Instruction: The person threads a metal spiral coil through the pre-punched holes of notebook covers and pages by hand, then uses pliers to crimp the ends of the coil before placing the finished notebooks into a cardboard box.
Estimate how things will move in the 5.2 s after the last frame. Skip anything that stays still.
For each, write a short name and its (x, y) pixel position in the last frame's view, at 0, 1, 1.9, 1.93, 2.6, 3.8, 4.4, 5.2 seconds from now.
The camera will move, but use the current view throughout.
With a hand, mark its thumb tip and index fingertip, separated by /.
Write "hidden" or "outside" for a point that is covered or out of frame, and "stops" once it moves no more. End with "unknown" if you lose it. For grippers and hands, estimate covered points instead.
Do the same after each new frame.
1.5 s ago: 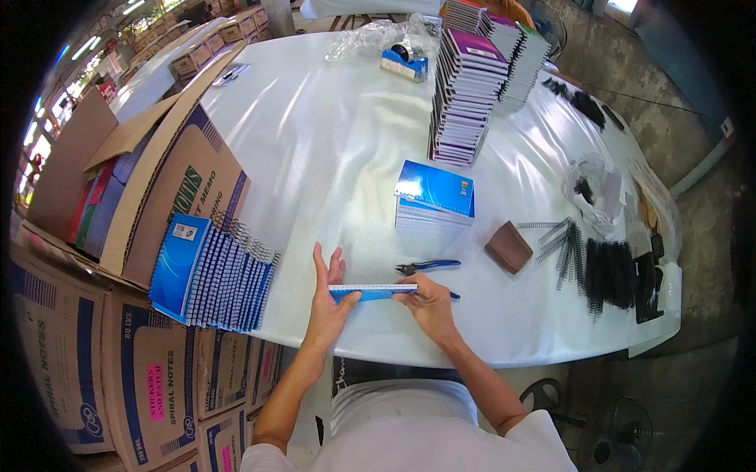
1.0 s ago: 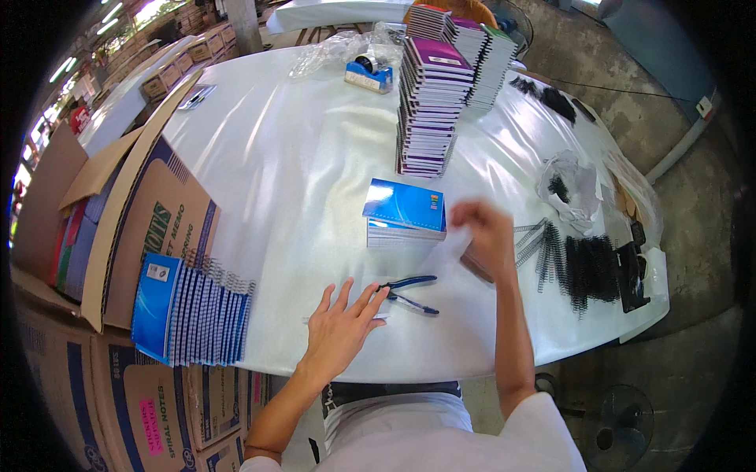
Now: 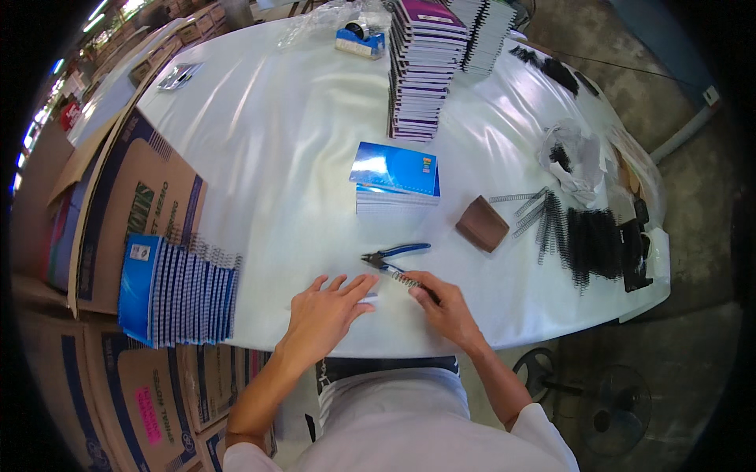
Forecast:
brown rubbing pad: (482, 224) (482, 224) (464, 235) (453, 242) (376, 274) (350, 277) (342, 267) (334, 290)
black spiral coil: (413, 284) (416, 278) (413, 307) (409, 309) (406, 292) (366, 289) (354, 280) (356, 302)
left hand: (371, 311)/(374, 274) (373, 293)/(374, 255) (377, 314)/(388, 262) (370, 309)/(377, 254) (363, 299)/(350, 227) (338, 291)/(288, 234) (331, 287)/(291, 239) (329, 302)/(298, 247)
right hand: (412, 292)/(404, 278) (393, 289)/(393, 277) (483, 259)/(465, 235) (480, 265)/(454, 241) (399, 279)/(377, 265) (373, 271)/(359, 269) (352, 264)/(348, 260) (344, 281)/(343, 278)

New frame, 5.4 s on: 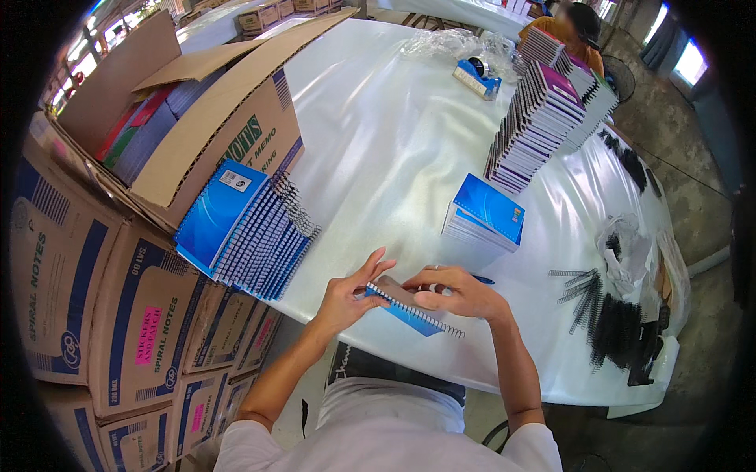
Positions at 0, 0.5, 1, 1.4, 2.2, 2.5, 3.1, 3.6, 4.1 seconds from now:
blue notebook: (405, 310) (398, 256) (395, 255) (388, 255) (217, 206) (219, 217) stops
blue notebook: (489, 208) (489, 208) (489, 208) (489, 208) (487, 206) (502, 208) (423, 282) (422, 299) (413, 295)
blue-handled pliers: (482, 282) (482, 282) (418, 304) (407, 316) (460, 293) stops
brown rubbing pad: (402, 293) (478, 297) (534, 298) stops
black spiral coil: (416, 312) (413, 256) (408, 256) (403, 256) (237, 221) (245, 224) stops
black spiral coil: hidden hidden hidden hidden hidden hidden hidden (588, 279) (448, 335)
left hand: (389, 306)/(380, 246) (395, 289)/(399, 253) (393, 284)/(394, 247) (378, 284)/(392, 244) (236, 292)/(220, 223) (269, 341)/(240, 272) (426, 295)/(433, 267) (435, 314)/(453, 283) (438, 306)/(452, 277)
right hand: (416, 295)/(409, 287) (495, 304)/(507, 278) (412, 323)/(410, 298) (411, 322)/(400, 304) (519, 219)/(534, 227) (520, 219)/(523, 232) (545, 268)/(546, 274) (593, 274)/(595, 275) (453, 336)/(447, 323)

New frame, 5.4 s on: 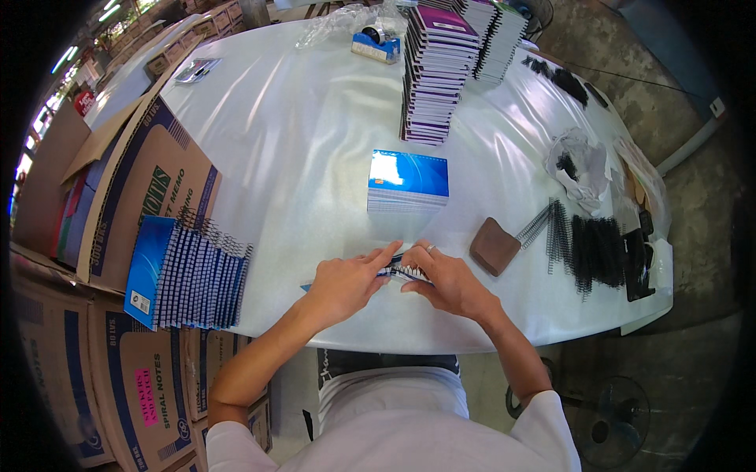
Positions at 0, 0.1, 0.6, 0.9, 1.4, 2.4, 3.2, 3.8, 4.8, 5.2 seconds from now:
blue notebook: (348, 280) (350, 284) (352, 294) (349, 292) (349, 288) (347, 282) (350, 283) (321, 247) (304, 250) (165, 273)
blue-handled pliers: (398, 262) (398, 262) (398, 262) (398, 262) hidden hidden hidden (393, 249) (349, 300) (389, 260)
brown rubbing pad: (494, 247) (494, 247) (452, 262) (402, 279) (392, 270) (360, 265) (356, 262) (476, 240) stops
black spiral coil: (411, 273) (419, 283) (417, 294) (410, 295) (398, 297) (365, 281) (358, 281) (333, 247) (324, 248) (177, 270)
left hand: (388, 281)/(398, 243) (387, 291)/(403, 262) (378, 308)/(382, 251) (374, 303)/(375, 242) (374, 302)/(376, 237) (350, 285)/(302, 219) (341, 283)/(323, 236) (332, 276)/(315, 244) (309, 280)/(305, 241) (168, 337)/(156, 271)
right hand: (410, 282)/(407, 268) (410, 299)/(403, 285) (472, 283)/(444, 259) (412, 289)/(392, 277) (416, 282)/(389, 266) (370, 274)/(356, 261) (371, 275)/(356, 256) (400, 265)/(393, 239) (353, 307)/(350, 305) (340, 282)/(339, 246)

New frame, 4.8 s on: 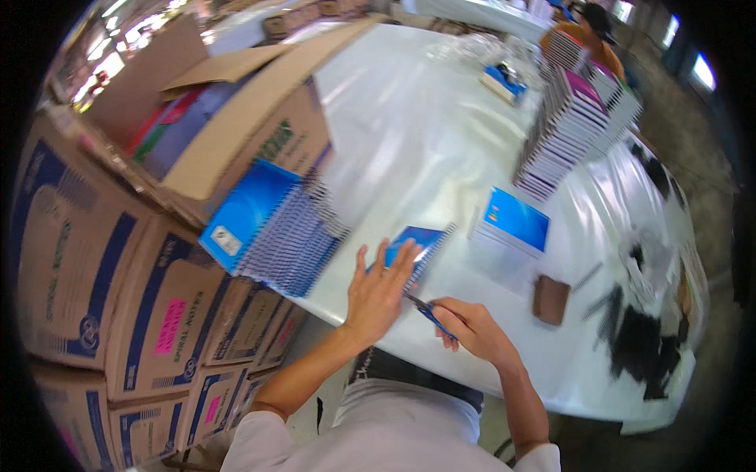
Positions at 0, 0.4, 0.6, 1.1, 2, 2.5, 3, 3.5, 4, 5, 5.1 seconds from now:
blue notebook: (410, 254) (309, 226) (366, 264) (279, 183) (251, 204) stops
blue notebook: (516, 218) (516, 218) (516, 218) (516, 218) (522, 223) (525, 223) (430, 303) stops
blue-handled pliers: (430, 314) (474, 287) stops
black spiral coil: (428, 258) (328, 228) (386, 259) (307, 182) (274, 211) stops
black spiral coil: (586, 277) (586, 277) (586, 277) (586, 277) (586, 277) (586, 277) (586, 277) (591, 288) (539, 302) (516, 309) (523, 310)
left hand: (399, 282)/(415, 246) (279, 289)/(292, 217) (357, 304)/(356, 227) (182, 280)/(156, 236) (261, 341)/(212, 325) (434, 281)/(440, 237) (427, 306)/(393, 239) (464, 318)/(479, 285) (463, 310)/(478, 278) (462, 309)/(480, 275) (469, 311)/(486, 279)
right hand: (432, 322)/(427, 319) (435, 295)/(446, 263) (398, 254)/(399, 219) (285, 231)/(259, 213) (544, 232)/(556, 238) (546, 229)/(550, 236) (450, 313)/(456, 303) (611, 267)/(614, 270) (496, 310)/(496, 296) (486, 318)/(487, 306) (488, 316)/(491, 304)

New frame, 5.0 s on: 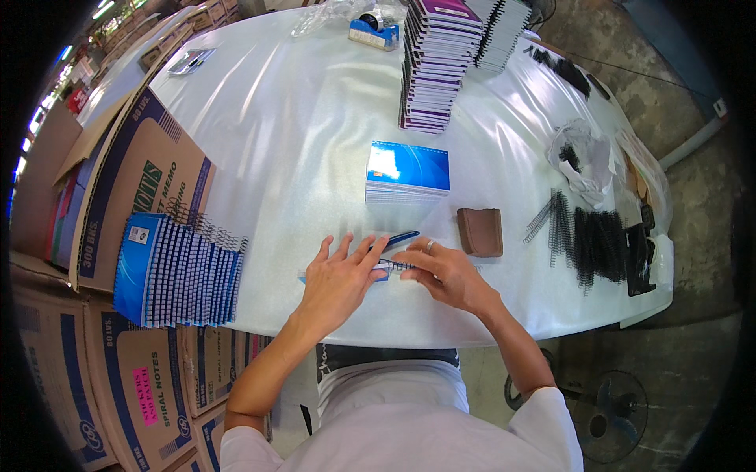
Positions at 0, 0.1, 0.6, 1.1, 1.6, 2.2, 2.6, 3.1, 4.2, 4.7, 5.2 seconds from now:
blue notebook: (346, 274) (346, 277) (356, 296) (347, 295) (345, 292) (342, 289) (342, 288) (348, 288) (314, 233) (306, 236) (153, 230)
blue-handled pliers: (393, 247) (393, 247) (393, 247) (393, 247) (393, 247) (393, 247) (393, 247) (393, 247) (352, 274) (345, 276) (383, 243)
brown rubbing pad: (480, 231) (480, 231) (481, 232) (399, 279) (395, 280) (358, 273) (357, 263) (344, 273) (489, 236) stops
black spiral coil: (413, 267) (419, 266) (430, 313) (415, 311) (394, 294) (385, 291) (371, 287) (365, 288) (326, 231) (325, 230) (190, 231)
left hand: (381, 276)/(385, 235) (388, 276)/(393, 237) (393, 316)/(411, 271) (383, 307)/(382, 236) (368, 298)/(368, 228) (352, 298)/(331, 221) (352, 296)/(312, 219) (346, 294)/(294, 223) (324, 266)/(308, 229) (308, 275)/(305, 225) (173, 295)/(159, 232)
right hand: (411, 276)/(406, 264) (410, 274)/(408, 261) (486, 261)/(471, 231) (416, 292)/(393, 273) (409, 287)/(380, 267) (386, 281)/(357, 262) (367, 275)/(353, 259) (354, 278)/(342, 263) (356, 294)/(341, 271) (351, 294)/(335, 271) (388, 253)/(381, 233)

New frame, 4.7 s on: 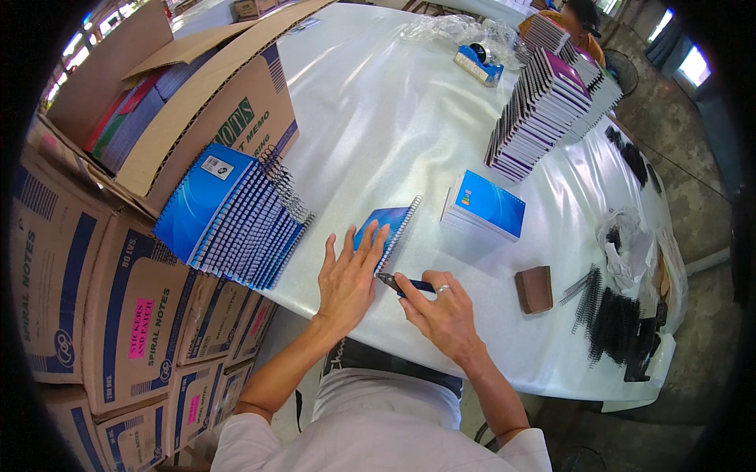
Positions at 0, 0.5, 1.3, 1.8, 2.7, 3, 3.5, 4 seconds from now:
blue notebook: (382, 235) (256, 171) (199, 198) stops
blue notebook: (490, 204) (490, 204) (494, 202) (424, 282) (419, 287) stops
blue-handled pliers: (404, 284) (442, 265) (449, 270) stops
black spiral coil: (398, 235) (293, 189) (223, 205) stops
black spiral coil: hidden hidden hidden hidden (578, 287) (574, 274) (484, 293) (475, 301)
left hand: (364, 271)/(383, 224) (238, 246)/(262, 176) (221, 269)/(178, 215) (407, 286)/(364, 215) (441, 299)/(452, 265) (442, 299)/(460, 264) stops
right hand: (404, 303)/(399, 277) (445, 276)/(444, 255) (507, 208)/(514, 221) (435, 291)/(446, 278) (584, 272)/(590, 275) (575, 275)/(571, 261) (474, 296)/(470, 283) (468, 306)/(470, 294)

